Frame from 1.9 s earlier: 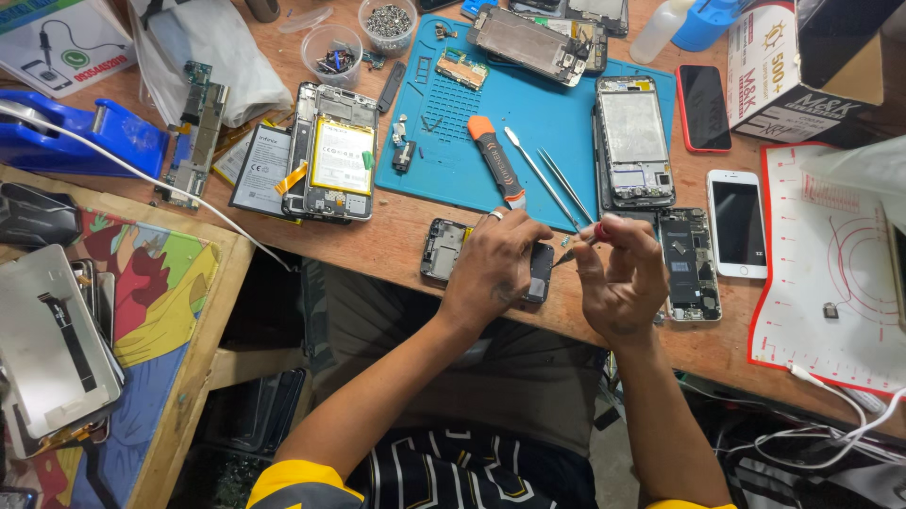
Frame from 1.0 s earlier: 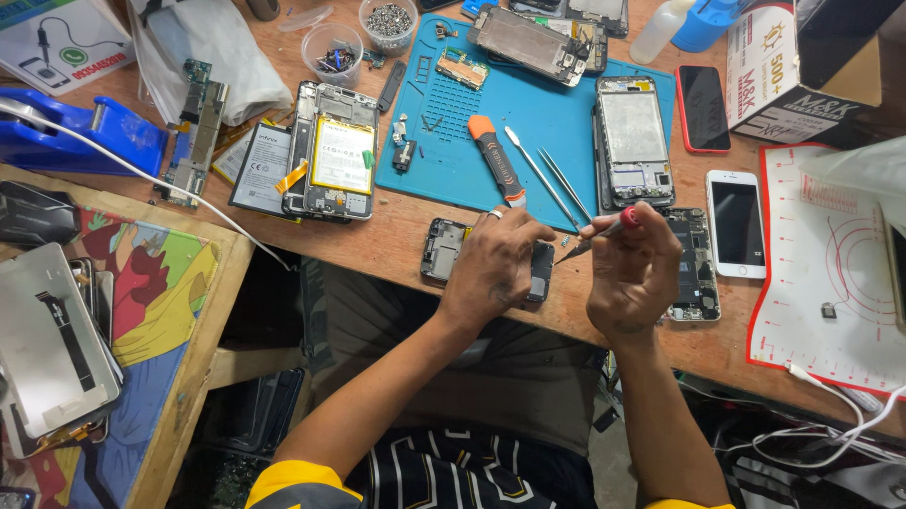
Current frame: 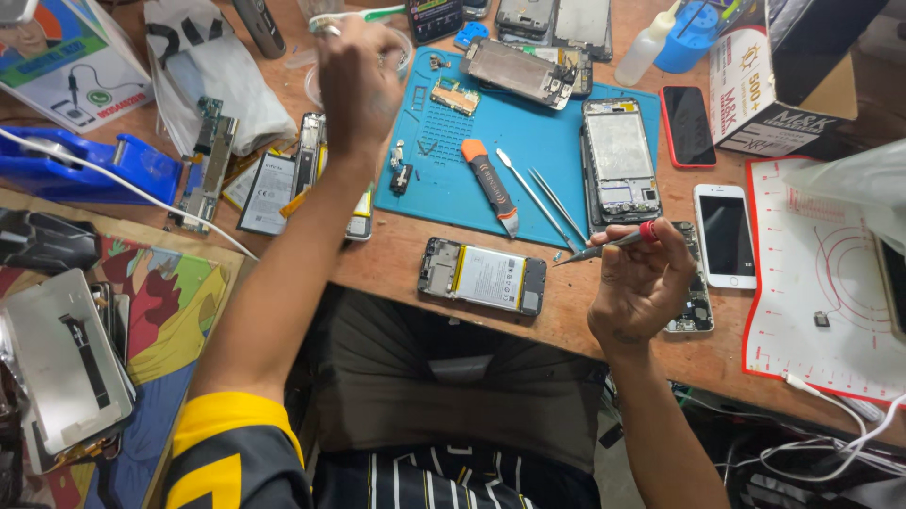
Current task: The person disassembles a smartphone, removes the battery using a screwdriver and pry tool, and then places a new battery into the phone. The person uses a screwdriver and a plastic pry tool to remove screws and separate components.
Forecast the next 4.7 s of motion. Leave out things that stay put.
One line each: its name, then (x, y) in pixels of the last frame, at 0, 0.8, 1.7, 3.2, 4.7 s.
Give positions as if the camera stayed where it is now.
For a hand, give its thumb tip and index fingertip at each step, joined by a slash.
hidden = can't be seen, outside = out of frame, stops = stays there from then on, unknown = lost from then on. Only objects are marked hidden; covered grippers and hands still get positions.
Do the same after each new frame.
precision screwdriver with red cap: (612, 245) (566, 257) (541, 265) stops
left hand: (397, 50)/(395, 48) (510, 277)/(525, 256) (492, 278)/(516, 260) stops
right hand: (611, 249)/(659, 221) (561, 267)/(593, 239) (525, 278)/(561, 254) (527, 282)/(554, 242) (536, 274)/(556, 236)

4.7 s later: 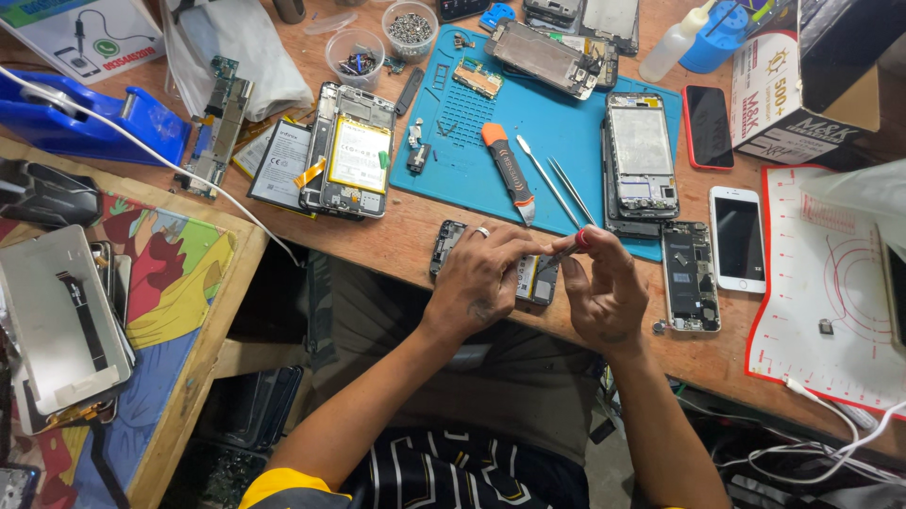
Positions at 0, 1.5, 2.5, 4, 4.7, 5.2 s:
precision screwdriver with red cap: (565, 250) (569, 245) (591, 242) (615, 259) (599, 270) (592, 260)
left hand: (516, 267)/(542, 249) (514, 264)/(540, 248) (545, 279)/(539, 266) (530, 212)/(558, 193) (541, 259)/(560, 241) (539, 258)/(559, 239)
right hand: (562, 265)/(588, 228) (554, 267)/(593, 223) (571, 252)/(631, 215) (593, 267)/(663, 244) (577, 278)/(629, 253) (582, 274)/(620, 239)

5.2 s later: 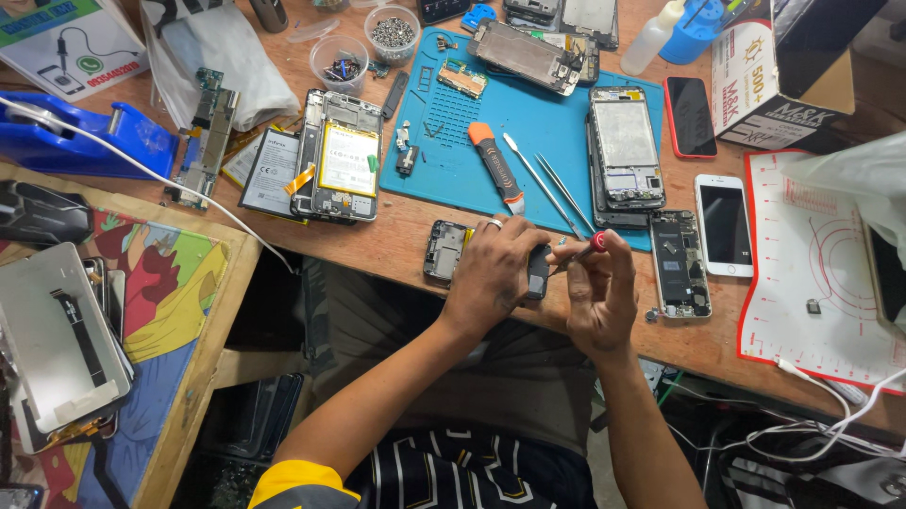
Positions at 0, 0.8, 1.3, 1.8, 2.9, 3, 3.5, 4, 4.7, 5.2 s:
precision screwdriver with red cap: (578, 254) (580, 264) (585, 263) (583, 260) (612, 257) (612, 258) (619, 257) (622, 256) (579, 264) (576, 270)
left hand: (526, 255)/(545, 236) (523, 258)/(542, 233) (517, 251)/(539, 228) (517, 253)/(539, 232) (547, 277)/(547, 257) (551, 283)/(547, 266) (525, 217)/(531, 216) (383, 5)/outside (531, 312)/(559, 254) (522, 300)/(548, 257)
right hand: (569, 269)/(603, 232) (562, 275)/(610, 249) (578, 271)/(620, 242) (561, 277)/(616, 242) (596, 268)/(674, 244) (598, 268)/(676, 244) (608, 266)/(685, 246) (604, 270)/(679, 242) (564, 280)/(617, 241) (560, 285)/(608, 248)

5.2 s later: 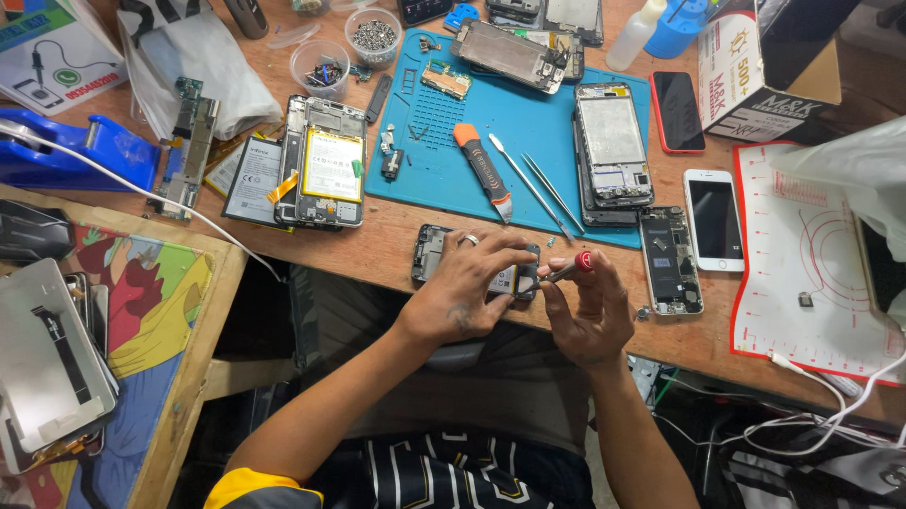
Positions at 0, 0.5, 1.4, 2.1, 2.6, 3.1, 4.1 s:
right hand: (546, 288)/(591, 250) (525, 305)/(572, 267) (537, 293)/(575, 261) (534, 293)/(574, 256) (544, 291)/(578, 256) (542, 289)/(580, 249) (543, 285)/(582, 241)

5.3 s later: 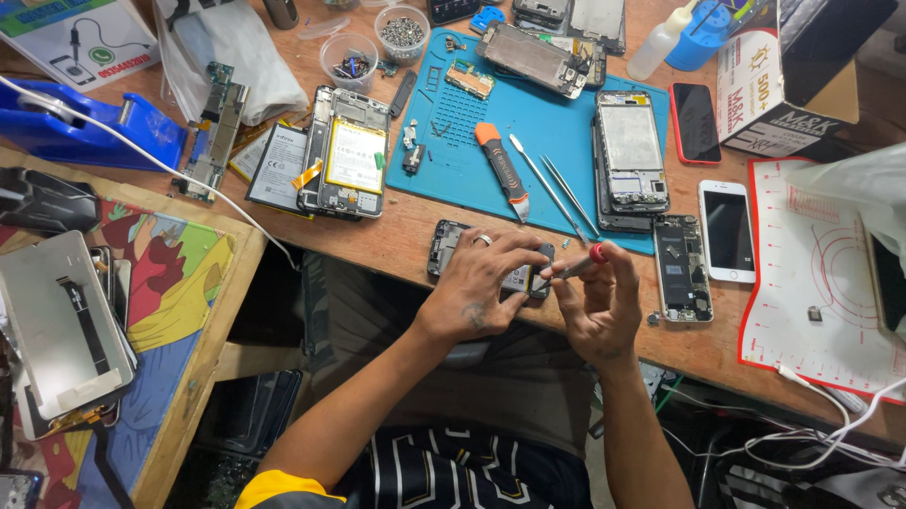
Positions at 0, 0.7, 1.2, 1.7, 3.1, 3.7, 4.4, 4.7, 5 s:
precision screwdriver with red cap: (572, 269) (592, 266) (621, 260) (629, 259) (587, 267) (578, 275) (581, 276) (578, 269) (584, 269)
left hand: (524, 300)/(544, 261) (534, 304)/(537, 280) (527, 233)/(528, 228) outside/(405, 3) (521, 258)/(546, 245) stops
right hand: (553, 283)/(600, 238) (579, 275)/(641, 240) (603, 270)/(680, 244) (610, 269)/(692, 238) (568, 275)/(621, 246) (568, 284)/(595, 260) (562, 291)/(605, 261) (573, 284)/(601, 251) (580, 275)/(614, 240)

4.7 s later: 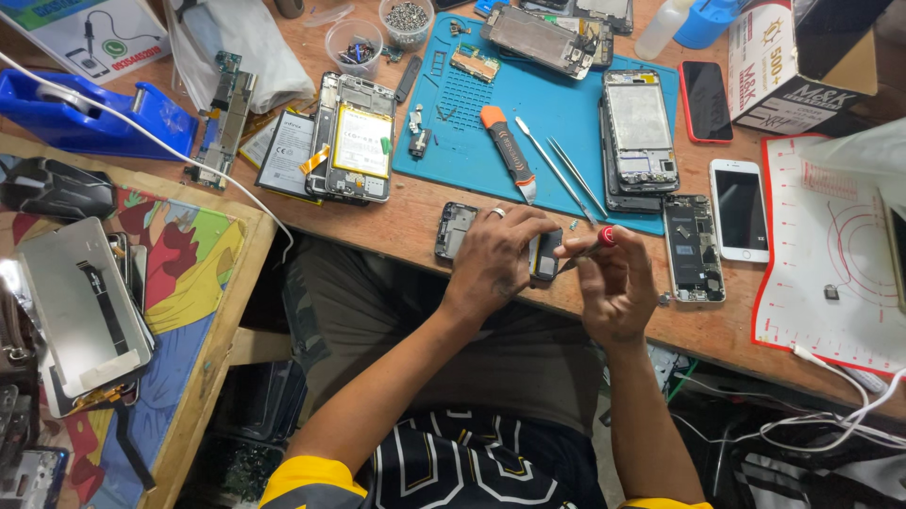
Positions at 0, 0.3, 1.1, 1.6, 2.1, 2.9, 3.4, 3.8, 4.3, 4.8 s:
precision screwdriver with red cap: (583, 253) (590, 253) (589, 254) (590, 254) (591, 257) (590, 256) (595, 246) (624, 240) (632, 241) (638, 239)
left hand: (529, 246)/(554, 227) (529, 245)/(553, 228) (529, 245)/(553, 227) (529, 248)/(553, 227) (528, 246)/(553, 228) (527, 246)/(553, 228) (530, 246)/(552, 227) (547, 262)/(556, 245) (551, 255)/(553, 249) outside
right hand: (579, 268)/(606, 234) (586, 260)/(620, 224) (592, 262)/(621, 230) (578, 273)/(621, 235) (578, 271)/(621, 238) (577, 270)/(621, 237) (588, 257)/(634, 221) (617, 249)/(682, 222) (625, 245)/(694, 225) (628, 249)/(698, 216)

